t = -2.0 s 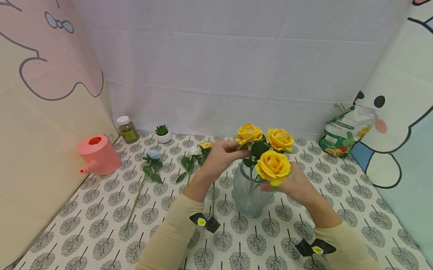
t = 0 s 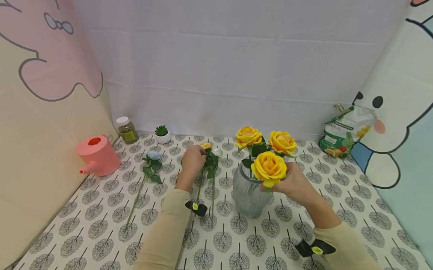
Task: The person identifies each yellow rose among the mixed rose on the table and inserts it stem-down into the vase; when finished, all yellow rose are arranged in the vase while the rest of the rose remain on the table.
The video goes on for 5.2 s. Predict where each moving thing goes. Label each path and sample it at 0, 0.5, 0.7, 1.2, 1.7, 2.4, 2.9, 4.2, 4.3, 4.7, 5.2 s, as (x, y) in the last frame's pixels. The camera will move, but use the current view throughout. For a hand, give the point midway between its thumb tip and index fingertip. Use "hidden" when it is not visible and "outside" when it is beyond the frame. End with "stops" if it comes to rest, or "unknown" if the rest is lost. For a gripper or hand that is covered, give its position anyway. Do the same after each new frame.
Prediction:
yellow rose with leafy stem: (206, 154) (206, 155) (206, 155) (205, 149) (200, 140) (200, 137) (192, 131) (162, 113) (167, 114) (188, 119) (217, 135)
left hand: (204, 154) (204, 159) (204, 158) (200, 152) (197, 140) (199, 140) (190, 132) (159, 115) (166, 116) (190, 124) (214, 132)

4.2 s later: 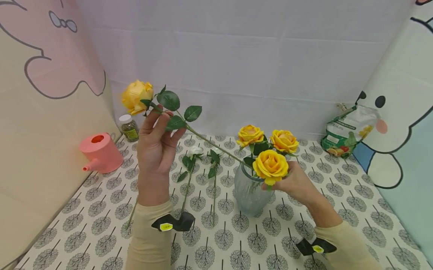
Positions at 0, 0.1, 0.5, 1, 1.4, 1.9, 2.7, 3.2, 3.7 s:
yellow rose with leafy stem: (166, 110) (171, 112) (191, 117) (217, 129) (219, 126) (221, 128) (234, 133) (234, 135) (245, 140)
left hand: (162, 113) (169, 114) (192, 122) (216, 130) (217, 129) (221, 130) (236, 140) (238, 143) (246, 148)

